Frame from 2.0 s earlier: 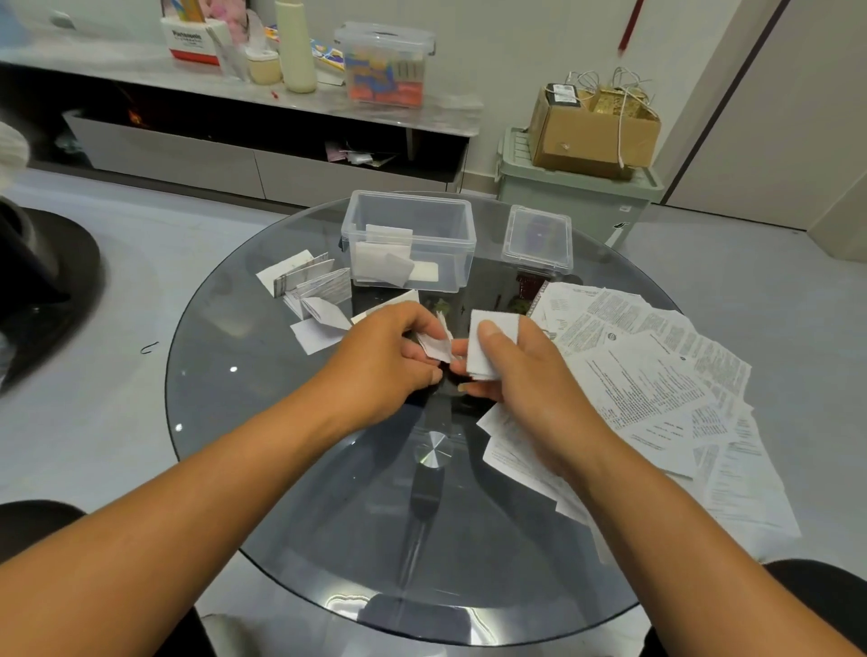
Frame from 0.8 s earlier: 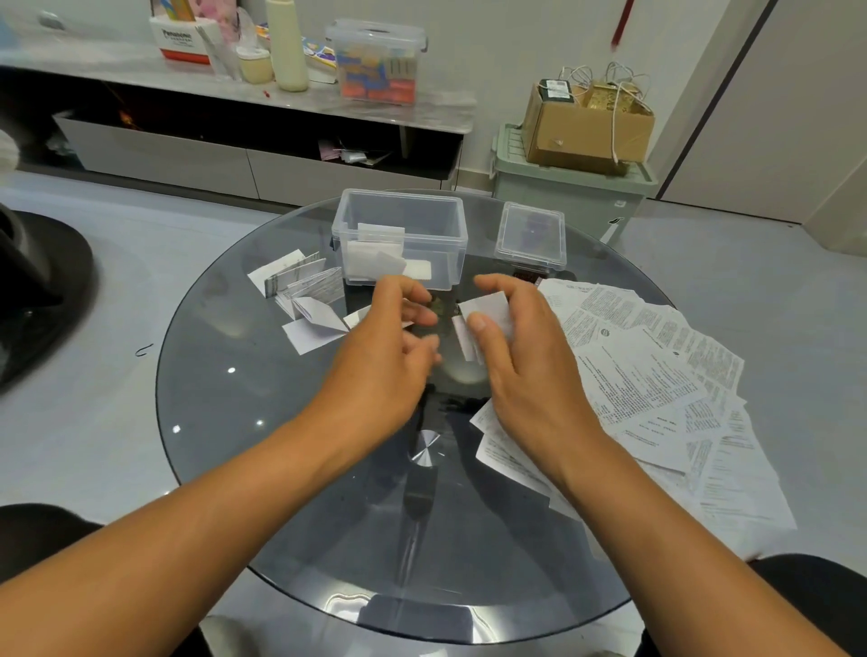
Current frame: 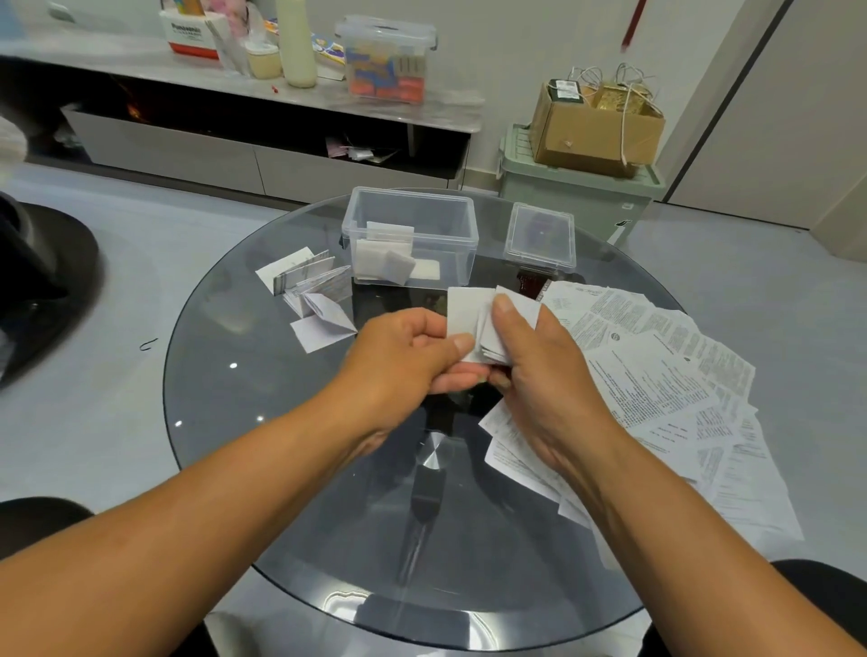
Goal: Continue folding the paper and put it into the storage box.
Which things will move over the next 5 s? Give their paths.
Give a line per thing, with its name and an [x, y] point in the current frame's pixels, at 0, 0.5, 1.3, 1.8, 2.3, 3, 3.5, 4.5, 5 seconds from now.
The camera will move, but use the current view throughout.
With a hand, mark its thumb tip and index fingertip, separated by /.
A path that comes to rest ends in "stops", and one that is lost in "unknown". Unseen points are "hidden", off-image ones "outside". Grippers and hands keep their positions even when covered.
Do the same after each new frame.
stack of folded papers: [509, 325] [501, 327] [468, 324] [460, 353] [453, 348] [466, 331] [464, 335] [460, 352] [466, 342]
folded white paper: [322, 324] [322, 324] [322, 324] [341, 323] [414, 352] hidden hidden hidden hidden
left hand: [469, 342]/[471, 341] [469, 325]/[491, 316] [472, 329]/[463, 342] [333, 299]/[307, 299] [406, 374]/[406, 304] [443, 361]/[446, 354] [333, 295]/[327, 308] [298, 273]/[294, 280] [449, 364]/[474, 362]
right hand: [497, 299]/[480, 304] [508, 295]/[500, 298] [475, 314]/[451, 335] [472, 344]/[480, 365] [459, 338]/[442, 335] [481, 316]/[471, 337] [469, 327]/[472, 343] [466, 353]/[461, 333] [469, 318]/[471, 318]

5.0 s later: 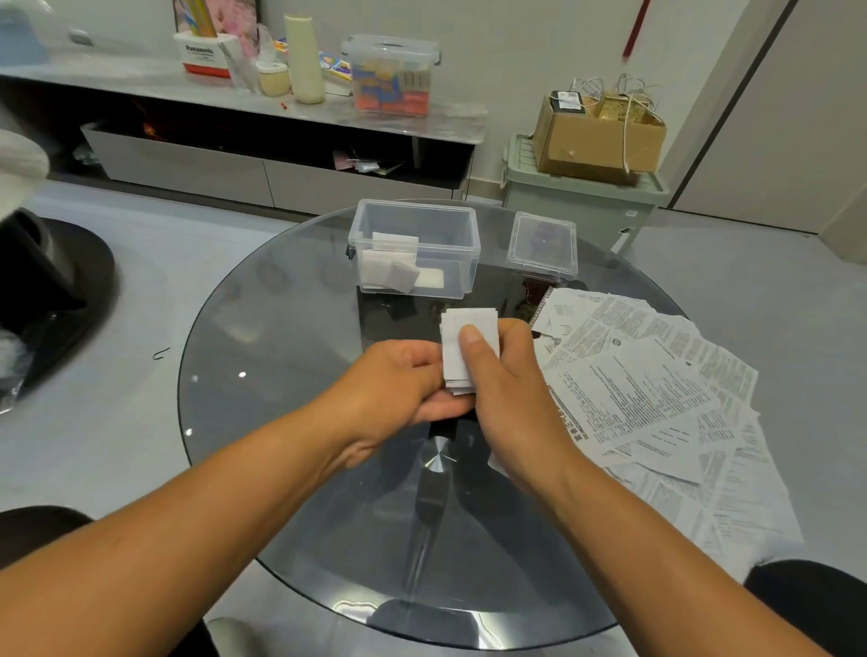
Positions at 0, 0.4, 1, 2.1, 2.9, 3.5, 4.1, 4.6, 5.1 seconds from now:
clear plastic storage box: [415, 249] [415, 249] [415, 249] [432, 379] [452, 371] [425, 353] [433, 357] [435, 362] [426, 362]
stack of folded papers: [469, 348] [472, 336] [436, 364] [464, 260] [453, 297] [391, 337] [381, 316] hidden hidden
left hand: [452, 369]/[477, 368] [468, 348]/[475, 338] [435, 370]/[435, 357] [398, 429]/[398, 360] [434, 429]/[444, 369] [384, 376]/[392, 359] [383, 363]/[415, 360] [384, 360]/[427, 333] [395, 378]/[398, 381]
right hand: [471, 325]/[473, 324] [487, 327]/[484, 288] [447, 363]/[442, 333] [482, 295]/[496, 280] [467, 318]/[482, 321] [445, 327]/[453, 336] [429, 325]/[441, 333] [422, 355]/[425, 360] [414, 345]/[431, 346]

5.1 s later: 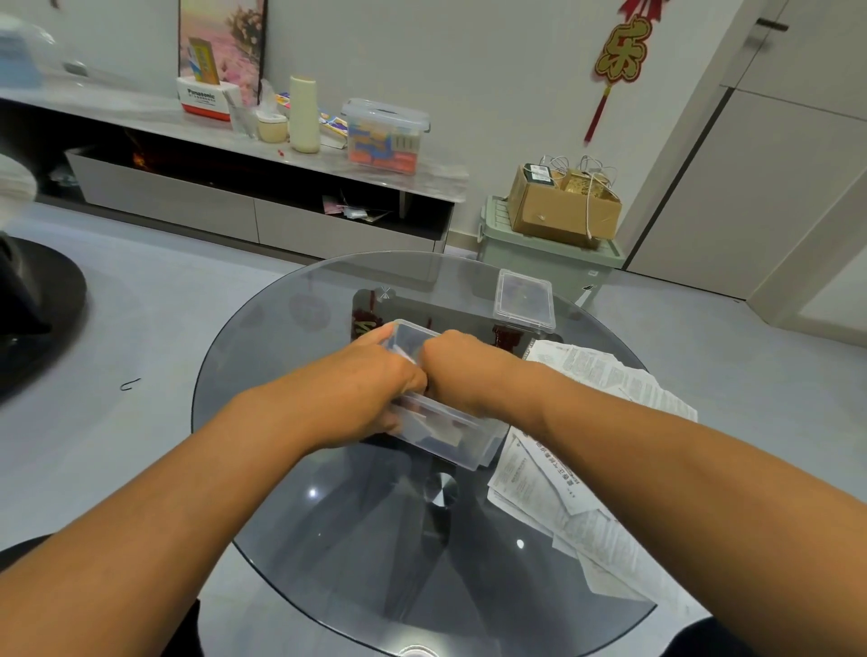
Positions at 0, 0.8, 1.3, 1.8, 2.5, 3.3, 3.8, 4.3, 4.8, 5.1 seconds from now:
clear plastic storage box: [439, 402] [440, 400] [443, 395] [442, 389] [433, 382] [418, 352] [401, 320] [392, 308] stops
stack of folded papers: hidden [429, 413] [426, 407] [427, 404] [428, 386] [371, 309] stops
printed paper leaflet: [562, 474] [562, 474] [562, 474] [562, 474] [562, 474] [562, 474] [592, 446] [620, 431] [584, 440] [562, 461]
left hand: [406, 416]/[412, 419] [404, 428]/[417, 396] [414, 424]/[420, 363] [423, 435]/[433, 364] [417, 419]/[419, 356] [408, 402]/[411, 334] [394, 371]/[399, 300] [451, 398]/[473, 320] [480, 476]/[503, 421] [462, 453]/[477, 446]
right hand: [419, 386]/[434, 388] [419, 379]/[423, 387] [427, 377]/[418, 391] [427, 403]/[437, 405] [441, 353]/[444, 371] [469, 300]/[451, 285] [511, 434]/[542, 389] [540, 444]/[546, 414] [481, 473]/[476, 402] [493, 529]/[473, 430]

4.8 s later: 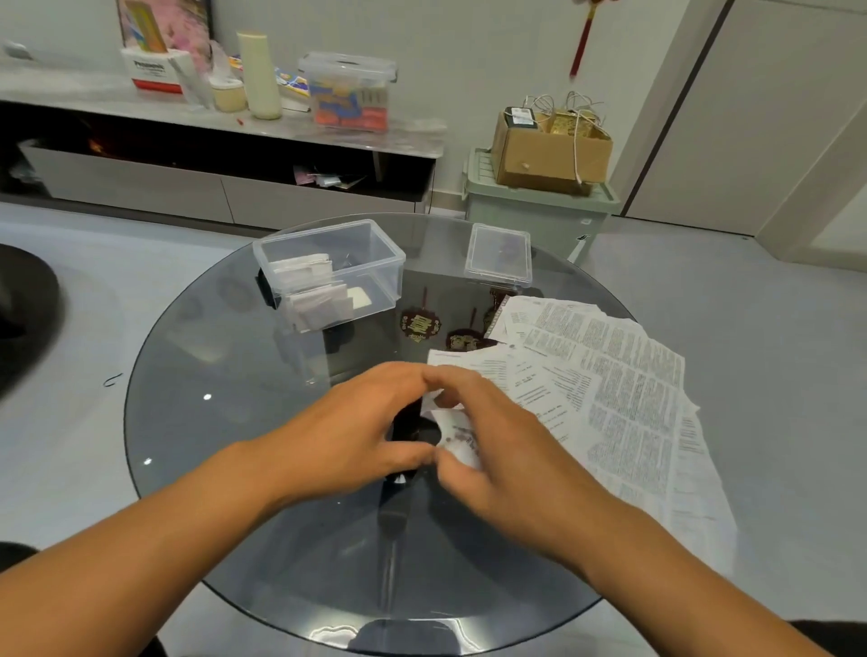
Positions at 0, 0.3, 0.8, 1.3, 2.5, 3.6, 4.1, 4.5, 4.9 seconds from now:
printed paper leaflet: [458, 413] [446, 439] [447, 426] [440, 430] [422, 423] [385, 436] [373, 398] [366, 375] [342, 354]
printed paper leaflet: [539, 390] [539, 390] [539, 390] [539, 390] [539, 390] [539, 390] [497, 417] [511, 418] [491, 398]
left hand: [438, 448]/[461, 387] [420, 425]/[435, 416] [431, 428]/[417, 375] [445, 474]/[441, 394] [416, 426]/[415, 401] [369, 421]/[408, 372] [383, 439]/[430, 419] [327, 390]/[362, 366] [414, 402]/[391, 328]
right hand: [433, 446]/[419, 370] [447, 505]/[418, 400] [461, 417]/[481, 333] [463, 479]/[455, 392] [434, 419]/[465, 408] [419, 435]/[404, 398] [480, 364]/[468, 344] [510, 501]/[490, 384] [503, 417]/[505, 429]

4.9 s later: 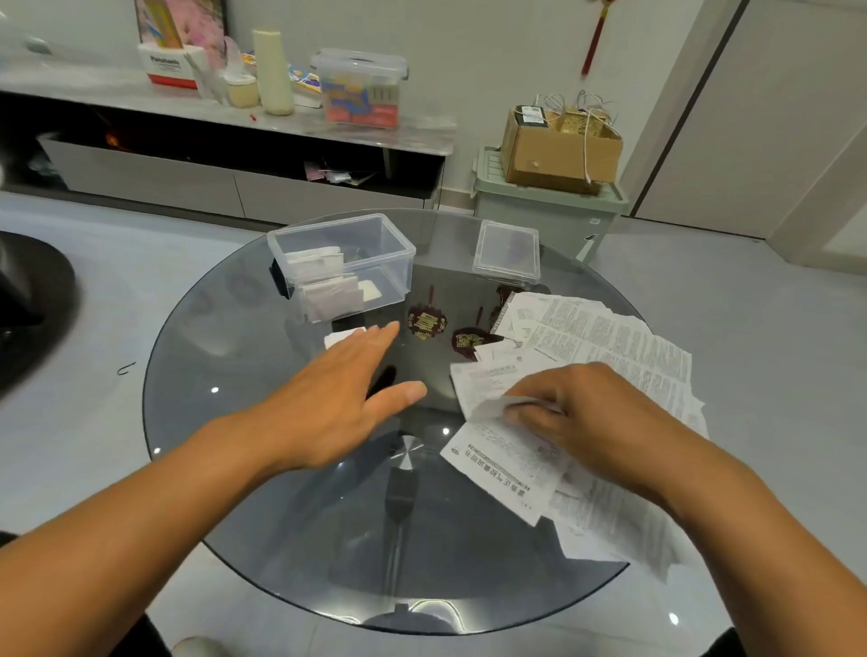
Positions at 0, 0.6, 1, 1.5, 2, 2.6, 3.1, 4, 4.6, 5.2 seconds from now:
printed paper leaflet: [499, 387] [469, 407] [469, 418] [440, 415] [452, 403] [463, 400] [376, 356] [365, 353] stops
printed paper leaflet: [507, 463] [507, 463] [507, 463] [507, 463] [507, 463] [507, 463] [503, 478] [483, 414] [457, 421] [467, 408]
left hand: [422, 391]/[400, 319] [457, 425]/[449, 361] [481, 457]/[467, 407] [453, 454]/[464, 381] [440, 394]/[424, 413] [468, 446]/[492, 414] [428, 423]/[401, 338] [446, 409]/[455, 405] [462, 517]/[468, 409] [465, 432]/[442, 344]
right hand: [509, 408]/[510, 420] [478, 422]/[489, 365] [494, 377]/[506, 349] [470, 436]/[445, 401] [450, 420]/[446, 402] [473, 411]/[471, 386] [476, 451]/[462, 391] [494, 491]/[463, 407] [483, 438]/[473, 433] [481, 420]/[500, 395]

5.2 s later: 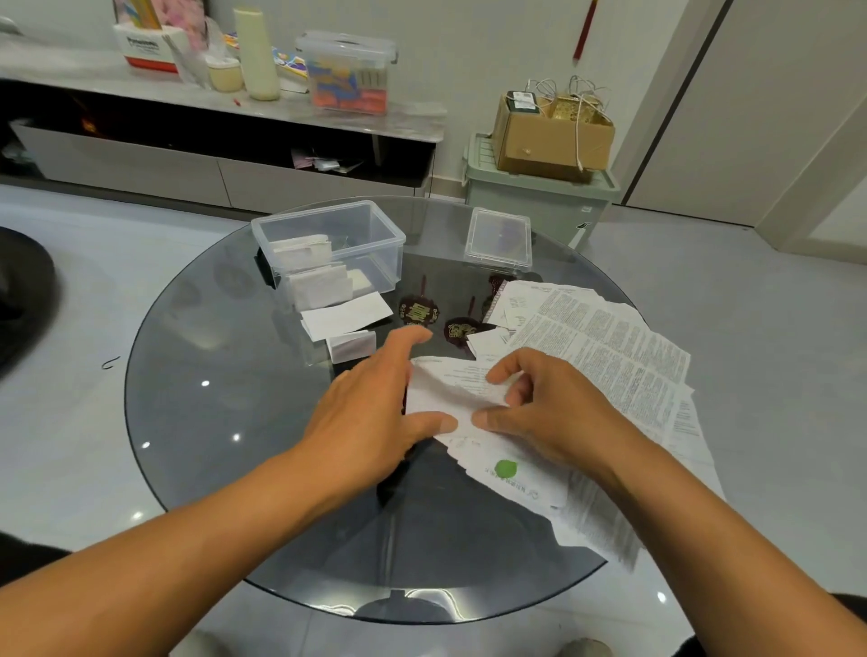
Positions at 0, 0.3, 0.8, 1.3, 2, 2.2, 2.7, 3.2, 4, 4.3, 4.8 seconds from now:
printed paper leaflet: [458, 397] [465, 398] [465, 390] [447, 395] [434, 373] [444, 392] [375, 374] [362, 349] [371, 348] stops
leaflet with green logo: [515, 461] [515, 461] [515, 461] [515, 461] [515, 461] [515, 461] [515, 461] [514, 444] [517, 449] [521, 453] [570, 419]
left hand: [457, 422]/[433, 333] [451, 425]/[432, 383] [442, 381]/[458, 358] [447, 409]/[448, 362] [425, 353]/[445, 366] [440, 372]/[433, 374] [323, 390]/[347, 372] [310, 378]/[343, 364] [487, 483]/[494, 427] [495, 504]/[499, 437] [522, 435]/[494, 435]
right hand: [473, 410]/[492, 383] [490, 378]/[515, 385] [471, 398]/[485, 409] [453, 381]/[474, 395] [436, 389]/[437, 379] [448, 368]/[451, 359] [500, 379]/[498, 367] [502, 467]/[484, 394] [499, 532]/[499, 448] [517, 488]/[499, 437] [530, 465]/[534, 435]

